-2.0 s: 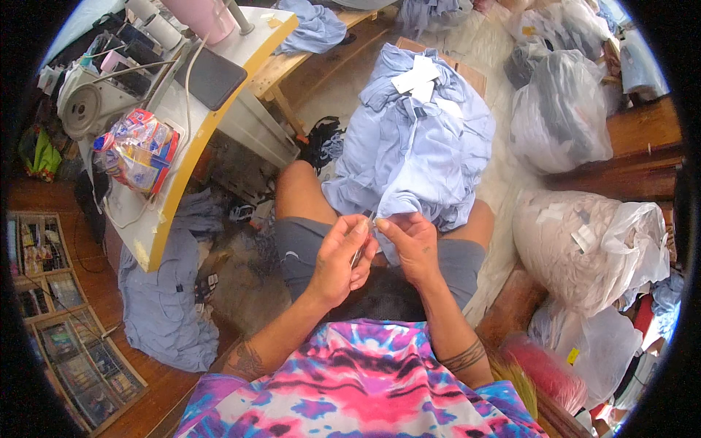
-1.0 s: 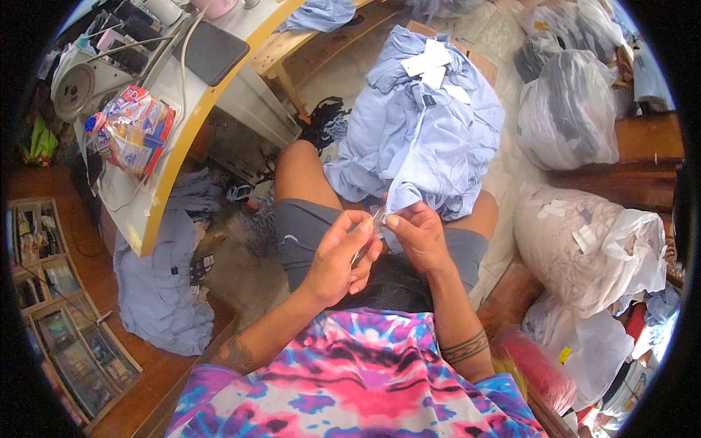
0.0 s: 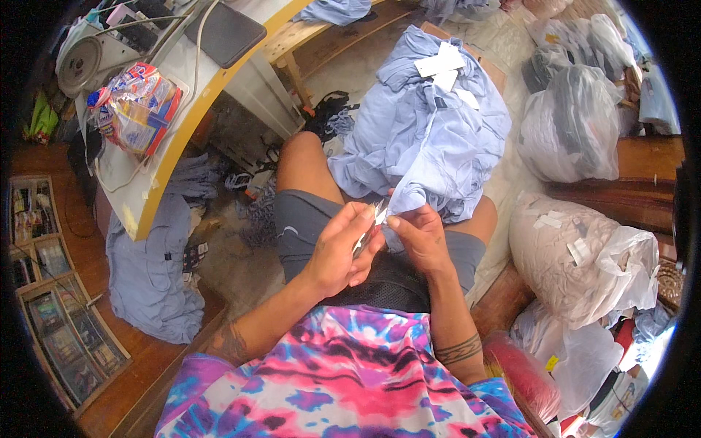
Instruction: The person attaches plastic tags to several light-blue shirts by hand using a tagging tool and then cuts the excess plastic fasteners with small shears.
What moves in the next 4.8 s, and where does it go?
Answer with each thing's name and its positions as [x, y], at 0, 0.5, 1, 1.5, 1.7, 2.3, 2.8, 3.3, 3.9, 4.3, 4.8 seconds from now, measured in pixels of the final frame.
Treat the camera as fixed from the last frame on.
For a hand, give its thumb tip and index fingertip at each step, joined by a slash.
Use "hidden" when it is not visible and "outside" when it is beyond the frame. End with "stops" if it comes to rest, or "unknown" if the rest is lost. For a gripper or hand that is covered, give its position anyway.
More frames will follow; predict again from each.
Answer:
small metal thread snips: [369, 230] [376, 226] [375, 225] [384, 220] [391, 217] [391, 217] [391, 216] [383, 232] [377, 213] [381, 196] [384, 171]
left hand: [363, 210]/[373, 216] [371, 207]/[388, 201] [371, 209]/[391, 200] [383, 205]/[399, 198] [390, 210]/[401, 204] [387, 208]/[407, 217] [390, 211]/[407, 221] [382, 204]/[400, 224] [374, 186]/[392, 214] [377, 173]/[395, 199] [381, 150]/[398, 173]
right hand: [391, 218]/[391, 192] [393, 220]/[401, 198] [393, 225]/[400, 200] [421, 203]/[393, 191] [423, 194]/[398, 193] [419, 197]/[404, 202] [416, 198]/[405, 199] [406, 204]/[401, 200] [393, 224]/[388, 216] [389, 239]/[390, 232] [395, 252]/[396, 246]

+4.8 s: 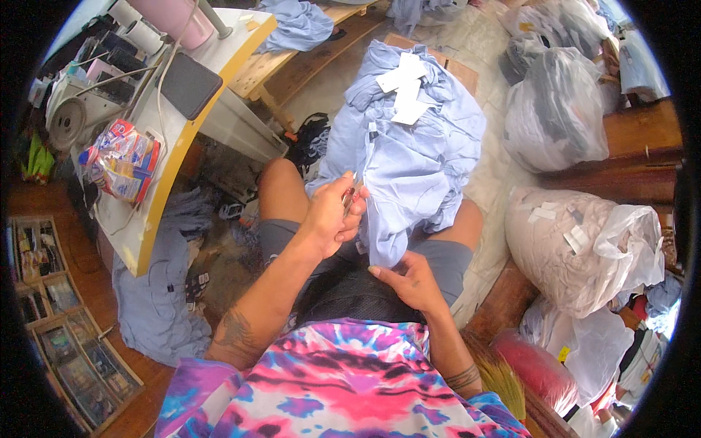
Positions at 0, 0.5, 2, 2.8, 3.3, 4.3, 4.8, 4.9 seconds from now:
small metal thread snips: [352, 194] [354, 210] [348, 223] [346, 228] [353, 233] [353, 229] [350, 241] [350, 243]
left hand: [347, 174]/[365, 194] [349, 190]/[364, 209] [353, 203]/[361, 194] [342, 210]/[354, 212] [348, 215]/[361, 211] [347, 211]/[368, 207] [343, 222]/[362, 211] [344, 223]/[362, 212]
right hand: [373, 269]/[376, 263] [379, 222]/[394, 193] [372, 202]/[368, 194] [369, 225]/[371, 196] [365, 233]/[368, 194] [382, 230]/[380, 200] [375, 234]/[372, 215] [375, 234]/[371, 214]

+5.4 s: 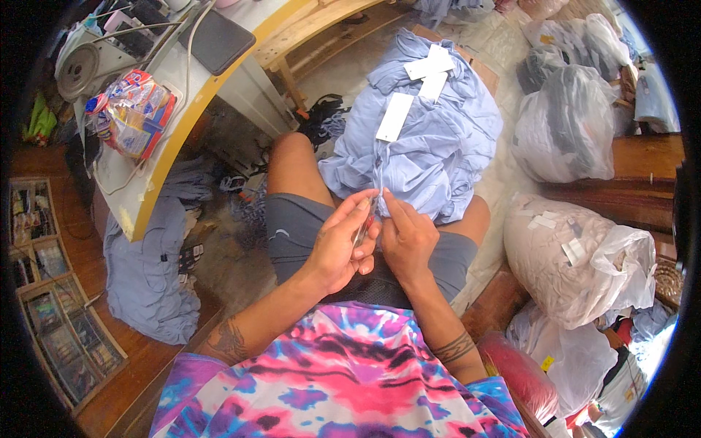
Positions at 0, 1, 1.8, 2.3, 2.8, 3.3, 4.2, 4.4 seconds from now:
small metal thread snips: [365, 224] [358, 208] [358, 210] [355, 213] [351, 207] [326, 193] [392, 66] [345, 177]
light-blue shirt with hang tag: [415, 172] [413, 163] [424, 170] [418, 161] [418, 157] [411, 177] [418, 143] [408, 157]
left hand: [361, 203]/[377, 195] [358, 187]/[368, 197] [357, 183]/[378, 185] [350, 190]/[371, 184] [349, 186]/[368, 178] [329, 167]/[348, 162] [406, 82]/[398, 66] [359, 175]/[363, 179]
right hand: [393, 215]/[387, 192] [387, 215]/[380, 199] [388, 213]/[397, 197] [381, 203]/[382, 196] [381, 201]/[381, 194] [403, 192]/[396, 193] [446, 163]/[451, 152] [404, 186]/[412, 181]

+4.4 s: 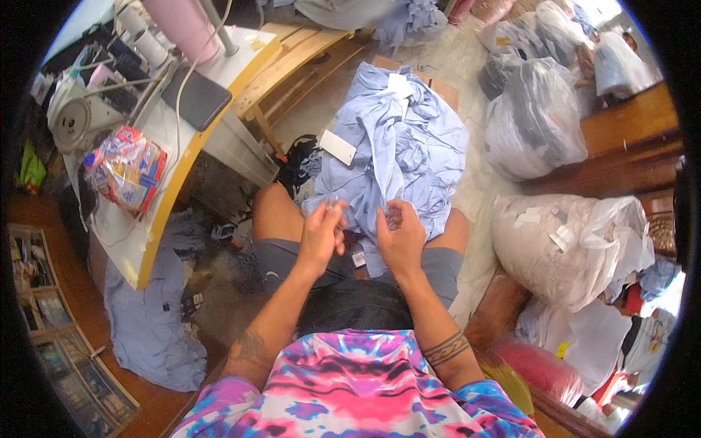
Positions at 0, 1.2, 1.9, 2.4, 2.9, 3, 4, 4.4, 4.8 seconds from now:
small metal thread snips: [328, 211] [372, 209] [368, 203] [360, 194] [350, 173] [355, 171] [354, 178] [350, 170] [349, 165]
light-blue shirt with hang tag: [382, 184] [381, 173] [379, 173] [379, 174] [378, 170] [381, 168] [379, 172] stops
left hand: [339, 208]/[344, 211] [376, 211]/[373, 214] [374, 206]/[375, 204] [363, 197]/[361, 196] [355, 177]/[352, 175] [358, 174]/[357, 175] [359, 185]/[362, 174] [354, 179]/[358, 180] [356, 170]/[360, 173]
right hand: [382, 210]/[389, 205] [387, 217]/[389, 213] [381, 221]/[385, 218] [370, 222]/[378, 219] [367, 224]/[373, 220] [368, 220]/[377, 217] [371, 189]/[369, 175] [369, 195]/[364, 177] [375, 201]/[371, 186]

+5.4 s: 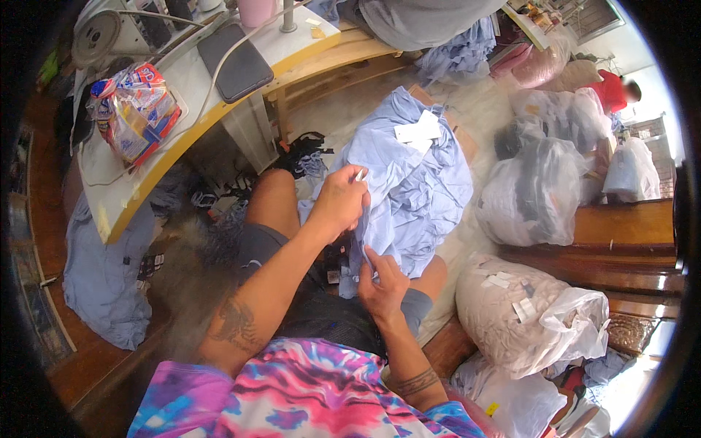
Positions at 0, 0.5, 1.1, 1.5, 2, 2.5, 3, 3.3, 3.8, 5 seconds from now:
small metal thread snips: [359, 176] [355, 202] [345, 203] [552, 131] [359, 240] [343, 238] [328, 232] [336, 229] [338, 220] [343, 228]
light-blue shirt with hang tag: [384, 208] [380, 209] [375, 212] [437, 225] [388, 214] [379, 215] [375, 217] [378, 217] [379, 216] [374, 214]
left hand: [364, 184]/[368, 175] [361, 209]/[366, 201] [351, 212]/[355, 206] [555, 144]/[560, 142] [363, 248]/[370, 237] [350, 245]/[355, 239] [336, 239]/[341, 229] [340, 233]/[345, 228] [342, 230]/[348, 223] [345, 229]/[344, 230]
right hand: [366, 264]/[371, 247] [364, 225]/[373, 199] [373, 244]/[370, 220] [551, 175]/[544, 169] [367, 258]/[379, 238] [357, 257]/[359, 246] [342, 250]/[342, 241] [346, 249]/[347, 241] [351, 256]/[355, 245] [374, 264]/[361, 242]

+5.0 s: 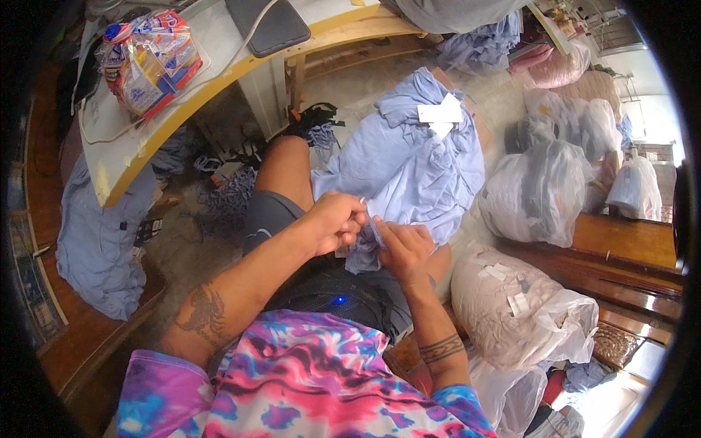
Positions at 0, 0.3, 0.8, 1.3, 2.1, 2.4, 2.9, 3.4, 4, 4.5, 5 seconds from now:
small metal thread snips: [360, 203] [358, 192] [362, 188] [376, 211] [386, 211] [385, 206] [349, 157] [363, 173] [376, 190] [470, 176] [428, 153]
light-blue shirt with hang tag: [393, 191] [395, 196] [395, 199] [408, 193] [413, 190] [410, 192] [432, 181] [410, 199] [464, 205] [523, 253] [435, 204]
left hand: [363, 204]/[361, 204] [358, 199]/[357, 199] [364, 197]/[371, 201] [374, 221]/[383, 201] [386, 223]/[395, 199] [386, 211]/[392, 191] [361, 168]/[358, 168] [391, 160]/[387, 135] [398, 208]/[392, 186] [499, 216]/[505, 185] [441, 168]/[438, 158]
right hand: [387, 242]/[379, 218] [383, 258]/[374, 236] [381, 271]/[373, 252] [398, 221]/[399, 199] [391, 218]/[387, 213] [372, 239]/[370, 239] [523, 126]/[519, 122] [436, 178]/[447, 176] [550, 159]/[536, 161] [605, 204]/[588, 199] [504, 137]/[509, 140]

